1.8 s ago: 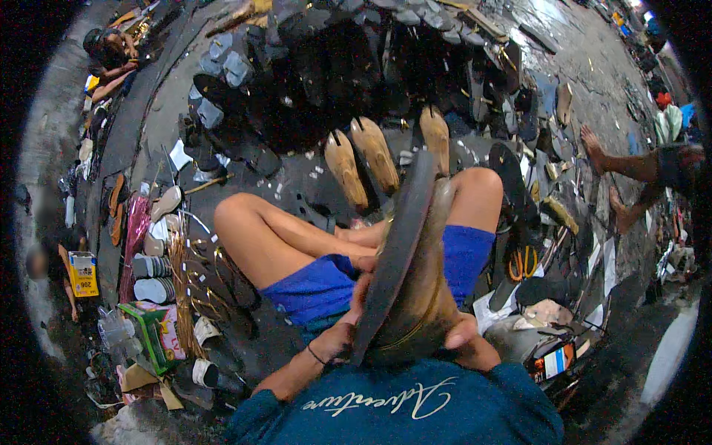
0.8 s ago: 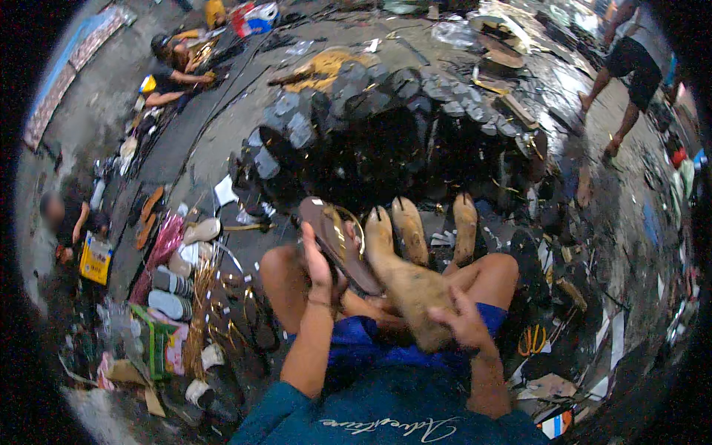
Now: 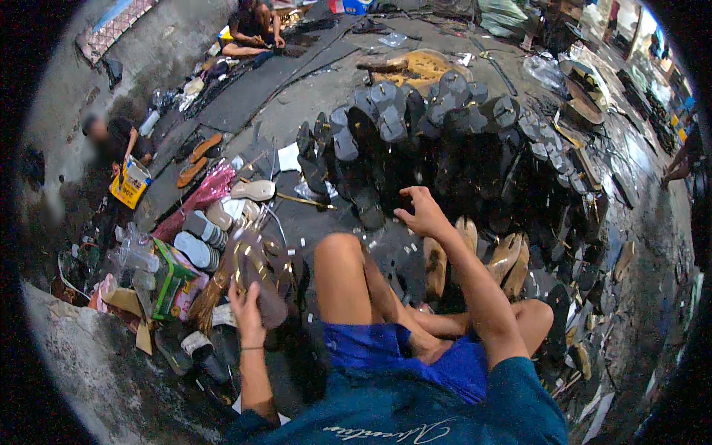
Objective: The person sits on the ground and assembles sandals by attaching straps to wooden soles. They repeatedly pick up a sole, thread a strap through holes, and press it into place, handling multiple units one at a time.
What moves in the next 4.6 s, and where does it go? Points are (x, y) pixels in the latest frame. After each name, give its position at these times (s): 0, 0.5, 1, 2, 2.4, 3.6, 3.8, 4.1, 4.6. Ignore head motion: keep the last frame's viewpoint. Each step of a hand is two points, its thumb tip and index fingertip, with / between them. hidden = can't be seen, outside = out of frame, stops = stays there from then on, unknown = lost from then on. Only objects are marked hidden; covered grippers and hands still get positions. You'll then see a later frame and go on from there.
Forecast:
brown sandal with gold straps: (256, 278) (241, 309) stops
brown sandal with gold straps: hidden (401, 123) (405, 353) (388, 339) (382, 289) (419, 292) (420, 299) (434, 346) (437, 350)
wooden foot-shaped shoe last: (435, 267) (435, 267) (435, 267) (434, 249) (416, 348) (414, 275) (416, 285) (412, 347) (419, 360)
left hand: (259, 289)/(243, 277) (297, 271)/(279, 249) (395, 362)/(404, 328) (385, 344)/(387, 325) (369, 278)/(392, 274) (420, 279)/(415, 263) (420, 285)/(427, 279) (384, 385)/(416, 323) outside/(416, 331)
right hand: (396, 211)/(401, 190) (425, 168)/(433, 152) (429, 364)/(441, 330) (425, 277)/(450, 261) (441, 374)/(440, 351) (406, 334)/(446, 292) (403, 349)/(443, 305) (433, 367)/(422, 354) (419, 374)/(407, 362)

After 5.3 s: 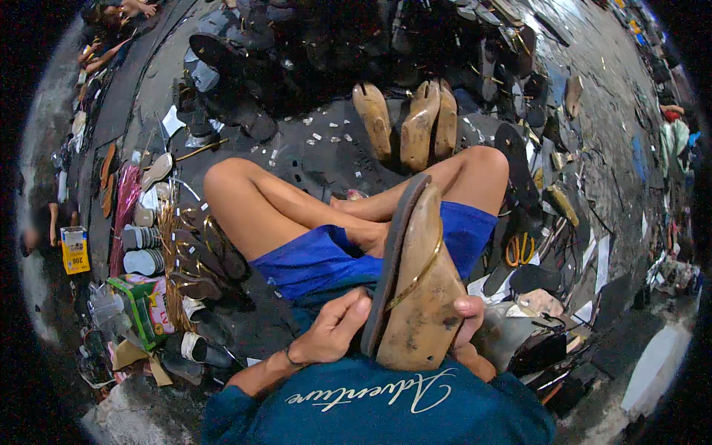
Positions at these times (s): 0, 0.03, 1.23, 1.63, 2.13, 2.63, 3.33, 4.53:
brown sandal with gold straps: (394, 265) (394, 264) (293, 169) (278, 155) (220, 185) (203, 225) (189, 268) (189, 268)
brown sandal with gold straps: hidden hidden outside outside outside outside (328, 282) (285, 195)
wooden foot-shaped shoe last: (423, 287) (423, 287) (318, 174) (360, 151) (358, 134) (358, 134) (358, 134) (361, 192)
left hand: (369, 302)/(369, 315) (367, 305)/(368, 317) (266, 165)/(305, 147) (246, 134)/(289, 110) (229, 212)/(216, 199) (193, 222)/(168, 216) (330, 290)/(332, 240) (290, 190)/(302, 179)
right hand: (464, 303)/(413, 262) (463, 303)/(411, 263) (336, 221)/(352, 171) (366, 168)/(377, 144) (298, 96)/(306, 67) outside (372, 272)/(356, 232) (403, 219)/(387, 191)

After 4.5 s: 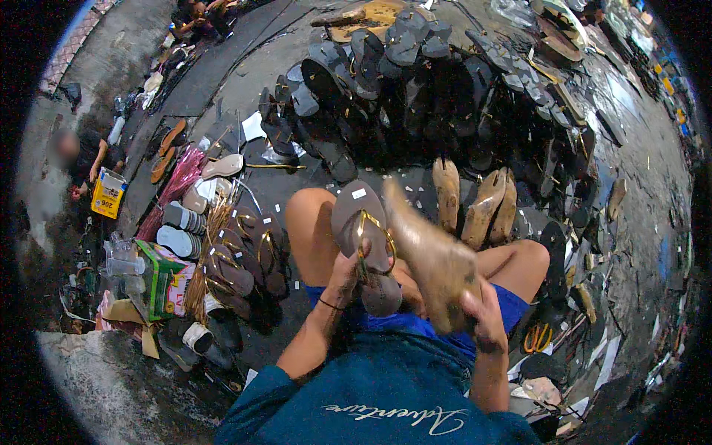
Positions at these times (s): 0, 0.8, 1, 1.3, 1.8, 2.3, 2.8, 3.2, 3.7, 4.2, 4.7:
brown sandal with gold straps: (366, 245) (353, 256) (349, 259) (360, 248) (393, 235) (412, 304) (406, 273) (446, 318) (478, 317) (403, 272) (372, 227)
wooden foot-shaped shoe last: (432, 261) (375, 280) (362, 263) (368, 244) (398, 225) (397, 316) (411, 279) (459, 340) (479, 348) (416, 297) (400, 240)
left hand: (366, 241)/(374, 233) (322, 256)/(369, 243) (321, 257)/(363, 243) (335, 236)/(370, 225) (398, 222)/(406, 218) (361, 371)/(392, 285) (419, 392)/(390, 252) (414, 336)/(405, 341) (411, 348)/(427, 338) (374, 320)/(370, 288) (340, 184)/(368, 180)
right hand: (461, 293)/(450, 266) (384, 322)/(405, 283) (367, 303)/(387, 269) (374, 287)/(397, 255) (391, 294)/(424, 249) (422, 338)/(399, 334) (425, 322)/(414, 298) (490, 357)/(454, 319) (484, 391)/(457, 321) (375, 318)/(387, 286) (408, 273)/(420, 239)

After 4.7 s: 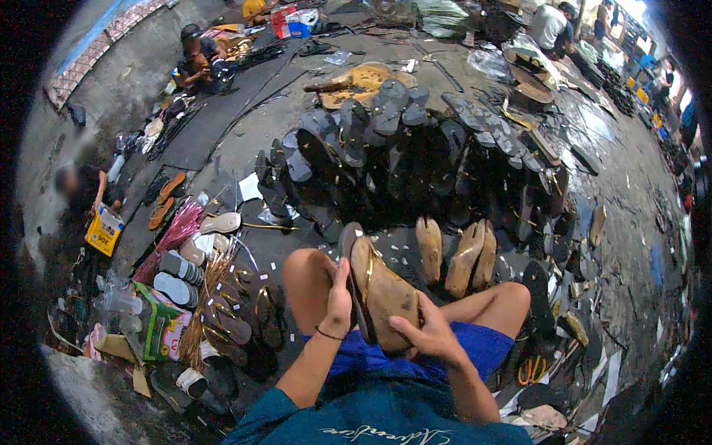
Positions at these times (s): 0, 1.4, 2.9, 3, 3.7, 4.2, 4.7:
brown sandal with gold straps: (358, 283) hidden (253, 263) stops
brown sandal with gold straps: hidden (369, 133) (372, 339) (370, 336) (354, 297) (347, 309) (377, 296)
wooden foot-shaped shoe last: (465, 258) (465, 258) (464, 249) (466, 249) (374, 333) (358, 306) (383, 293)
wooden foot-shaped shoe last: (385, 295) (382, 242) stops
left hand: (329, 247)/(354, 243) (276, 235)/(258, 221) (370, 344)/(376, 330) (375, 341)/(381, 325) (324, 298)/(360, 290) (328, 299)/(357, 290) (374, 291)/(386, 284)
right hand: (393, 322)/(403, 292) (377, 176)/(386, 159) (442, 270)/(473, 254) (446, 267)/(472, 254) (389, 373)/(402, 338) (366, 343)/(385, 312) (380, 361)/(409, 315)

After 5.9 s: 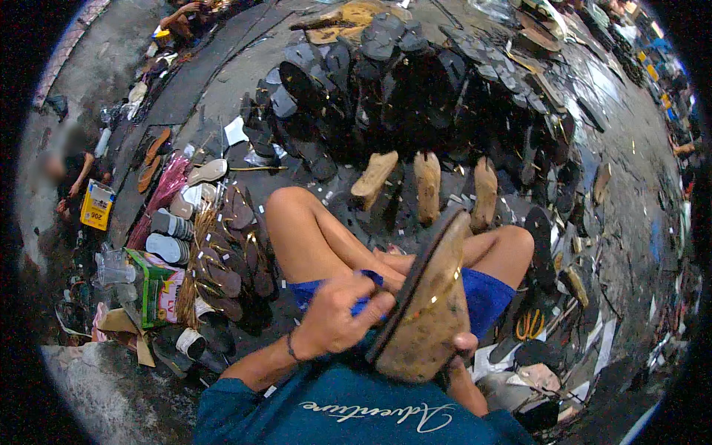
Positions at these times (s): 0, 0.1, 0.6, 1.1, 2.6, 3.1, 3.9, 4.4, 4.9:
brown sandal with gold straps: (415, 287) (415, 296) (440, 292) (392, 275) (244, 176) (253, 178) stops
brown sandal with gold straps: (316, 157) (316, 157) (316, 157) (316, 157) (316, 157) (310, 143) (377, 236) (378, 296) (382, 332)
wooden foot-shaped shoe last: (432, 306) (437, 318) (457, 323) (410, 298) (457, 195) stops
left hand: (391, 303)/(383, 297) (393, 316)/(393, 326) (392, 329)/(403, 323) (372, 318)/(364, 286) (240, 181)/(232, 185) (305, 155)/(306, 157) (378, 240)/(377, 221) (372, 308)/(382, 280) (373, 342)/(383, 323)
right hand: (458, 325)/(429, 274) (467, 338)/(441, 287) (461, 351)/(448, 293) (372, 318)/(397, 276) (346, 187)/(352, 179) (393, 203)/(396, 195) (411, 245)/(427, 227) (408, 301)/(423, 272) (414, 352)/(405, 328)

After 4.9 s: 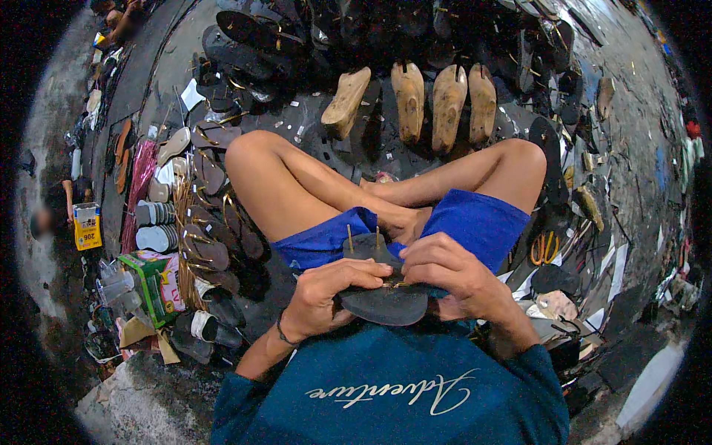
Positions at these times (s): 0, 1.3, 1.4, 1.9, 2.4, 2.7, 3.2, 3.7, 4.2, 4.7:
brown sandal with gold straps: (380, 287) (320, 210) (319, 200) (351, 162) (383, 226) (364, 239) (414, 229) (430, 237) (402, 190) (346, 157)
wooden foot-shaped shoe last: (448, 108) (334, 209) (335, 198) (360, 151) (372, 236) (359, 254) (437, 245) (454, 259) (421, 218) (387, 167)
left hand: (373, 300)/(380, 276) (292, 207)/(337, 188) (295, 190)/(335, 174) (354, 152)/(366, 138) (339, 310)/(357, 205) (325, 390)/(335, 220) (376, 249)/(367, 217) (389, 295)/(402, 299) (362, 255)/(352, 212) (329, 161)/(356, 152)
right hand: (423, 304)/(407, 280) (349, 258)/(363, 214) (346, 247)/(364, 204) (373, 234)/(405, 164) (412, 257)/(388, 245) (430, 298)/(383, 310) (459, 258)/(420, 228) (485, 282)/(456, 239) (381, 246)/(392, 200) (391, 229)/(411, 170)

